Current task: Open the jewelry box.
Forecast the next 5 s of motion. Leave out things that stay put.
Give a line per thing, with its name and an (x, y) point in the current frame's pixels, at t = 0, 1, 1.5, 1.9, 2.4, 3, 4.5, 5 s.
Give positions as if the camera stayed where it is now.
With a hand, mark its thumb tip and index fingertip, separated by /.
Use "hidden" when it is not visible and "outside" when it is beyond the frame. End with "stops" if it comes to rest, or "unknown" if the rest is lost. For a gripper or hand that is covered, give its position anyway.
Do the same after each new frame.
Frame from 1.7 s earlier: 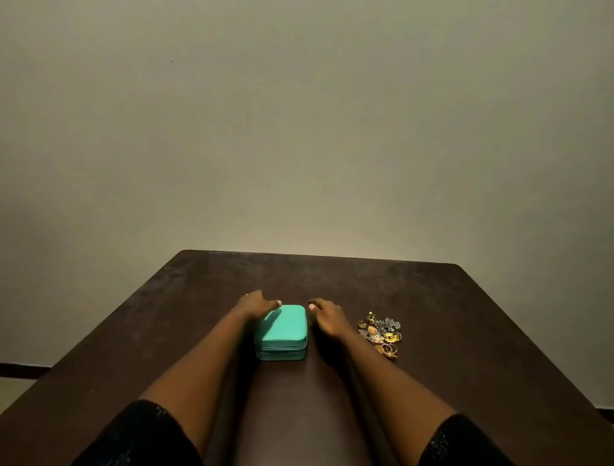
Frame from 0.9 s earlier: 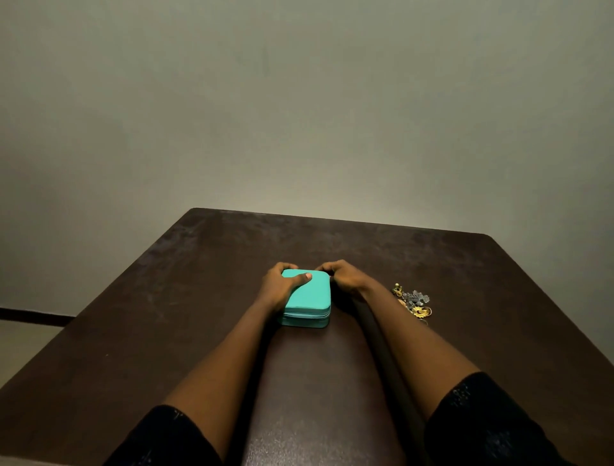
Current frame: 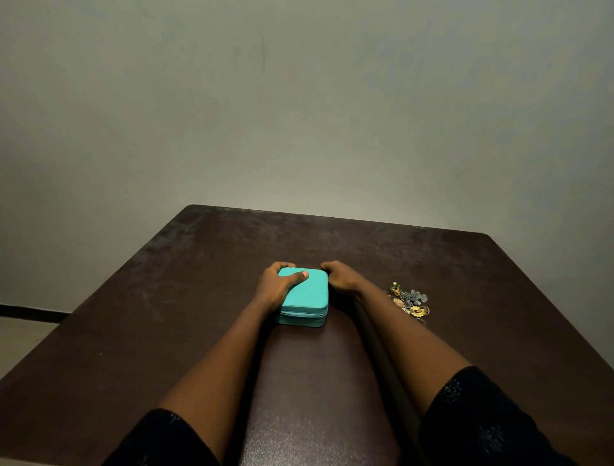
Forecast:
left hand: (308, 274)/(296, 268) (311, 294)/(309, 277) (304, 284)/(308, 276) (306, 282)/(308, 276) (301, 282)/(302, 275) (323, 322)/(306, 319) (285, 316)/(272, 318) (270, 289)/(261, 290)
right hand: (317, 278)/(316, 282) (329, 274)/(328, 277) (351, 290)/(344, 292) (349, 310)/(346, 311) (331, 333)/(331, 304) (331, 325)/(322, 286) (341, 300)/(324, 287) (340, 293)/(323, 289)

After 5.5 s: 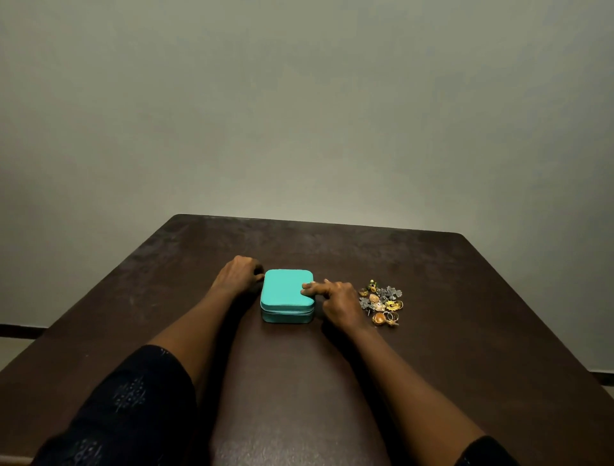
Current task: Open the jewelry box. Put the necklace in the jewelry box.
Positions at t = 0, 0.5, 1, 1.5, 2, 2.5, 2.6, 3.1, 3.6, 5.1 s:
turquoise jewelry box: (288, 296) (288, 295) (288, 294) (292, 301) (292, 288) (293, 286) (295, 285) (295, 286) (296, 283) (291, 295)
left hand: (262, 274)/(259, 274) (268, 263)/(272, 251) (273, 322)/(275, 268) (281, 287)/(277, 274) (263, 250)/(279, 282) (265, 259)/(278, 266) (267, 263)/(280, 266) (268, 259)/(277, 264) (266, 257)/(274, 262) (267, 260)/(272, 256)
right hand: (317, 292)/(305, 287) (321, 299)/(304, 287) (303, 321)/(304, 272) (310, 283)/(313, 269) (317, 272)/(308, 265) (314, 273)/(303, 262) (315, 274)/(304, 262) (315, 273)/(314, 263) (318, 272)/(316, 264) (278, 236)/(280, 242)

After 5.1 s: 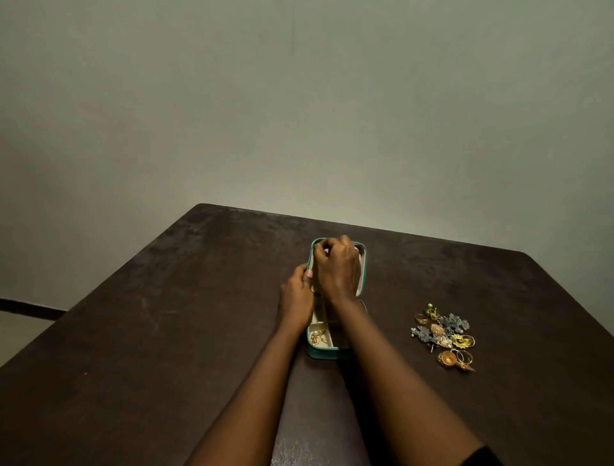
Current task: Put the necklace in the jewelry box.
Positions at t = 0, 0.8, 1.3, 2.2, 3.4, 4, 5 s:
turquoise jewelry box: (328, 312) (335, 301) (339, 304) stops
thin gold necklace with ring pendant: (322, 300) (330, 284) (338, 285) (352, 250) (390, 236) (421, 187) (411, 222)
left hand: (306, 269)/(311, 264) (299, 263)/(311, 257) (337, 272)/(337, 272) (319, 264)/(327, 261) (349, 319)/(341, 309) (344, 321)/(340, 315) (392, 239)/(394, 229)
right hand: (323, 242)/(323, 248) (336, 226)/(333, 235) (347, 209)/(346, 219) (383, 184)/(378, 163) (391, 147)/(390, 119) (424, 88)/(428, 53) (425, 144)/(415, 120)

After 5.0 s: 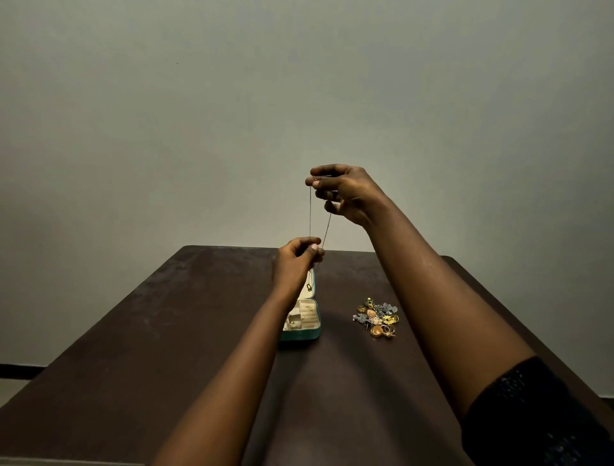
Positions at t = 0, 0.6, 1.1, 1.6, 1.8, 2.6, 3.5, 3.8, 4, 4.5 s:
thin gold necklace with ring pendant: (317, 231) (345, 288) (350, 287) (347, 292) (346, 294) (343, 291) (346, 302) stops
beaded gold necklace with pearl pendant: hidden hidden hidden hidden hidden hidden hidden (299, 319) (299, 320) (299, 300)
left hand: (314, 244)/(317, 239) (329, 319)/(332, 317) (346, 313)/(340, 313) (346, 323)/(345, 323) (348, 326)/(347, 323) (343, 319)/(341, 317) (288, 313)/(285, 312) (271, 307)/(270, 304) (273, 309)/(274, 306) (283, 298)/(285, 294)
right hand: (316, 187)/(310, 174) (358, 243)/(350, 239) (354, 264)/(353, 263) (346, 278)/(343, 274) (350, 275)/(343, 274) (341, 278)/(336, 270) (312, 302)/(313, 300) (311, 304)/(312, 299) (305, 308)/(312, 304) (306, 277)/(303, 282)

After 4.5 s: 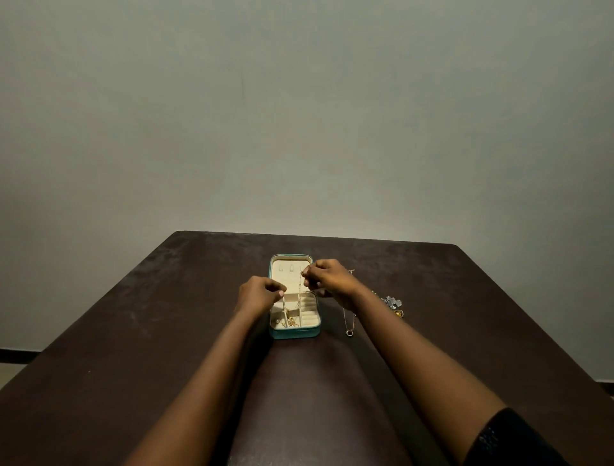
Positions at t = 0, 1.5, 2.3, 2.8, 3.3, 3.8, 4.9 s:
beaded gold necklace with pearl pendant: (298, 295) (290, 238) (310, 232) (319, 215) (319, 213) (324, 199) (336, 211)
left hand: (281, 292)/(283, 287) (286, 238)/(287, 238) (291, 259)/(297, 264) (313, 292)/(311, 280) (299, 282)/(304, 287) (286, 289)/(293, 293) (302, 224)/(313, 227)
right hand: (306, 271)/(303, 277) (306, 219)/(304, 220) (312, 172)/(310, 173) (309, 161)/(307, 161) (314, 157)/(313, 157) (327, 147)/(325, 146) (321, 164)/(324, 161)

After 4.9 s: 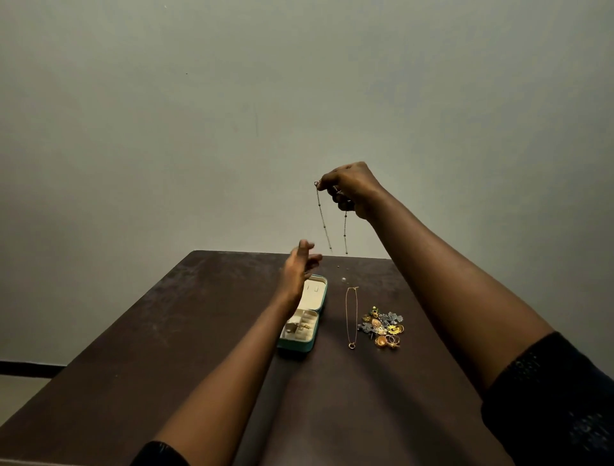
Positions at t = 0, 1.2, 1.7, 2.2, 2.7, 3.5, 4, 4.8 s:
turquoise jewelry box: (304, 315) (304, 315) (304, 315) (304, 315) (304, 315) (304, 315) (300, 313) (283, 316)
beaded gold necklace with pearl pendant: (335, 232) (345, 277) (337, 297) (328, 298) (329, 300) (330, 306) stops
small gold chain with charms: hidden hidden (296, 327) (296, 327) (296, 327) (296, 327) (296, 327) (278, 326)
left hand: (306, 243)/(316, 246) (327, 309)/(333, 304) (333, 328)/(329, 323) (333, 323)/(332, 325) (331, 326)/(333, 326) (326, 321)/(336, 314) (273, 320)/(275, 315) (252, 322)/(258, 321)
right hand: (322, 191)/(324, 189) (369, 236)/(367, 233) (350, 270)/(345, 269) (340, 276)/(341, 274) (338, 278)/(341, 279) (335, 277)/(331, 274) (317, 279)/(320, 281) (276, 320)/(282, 312)

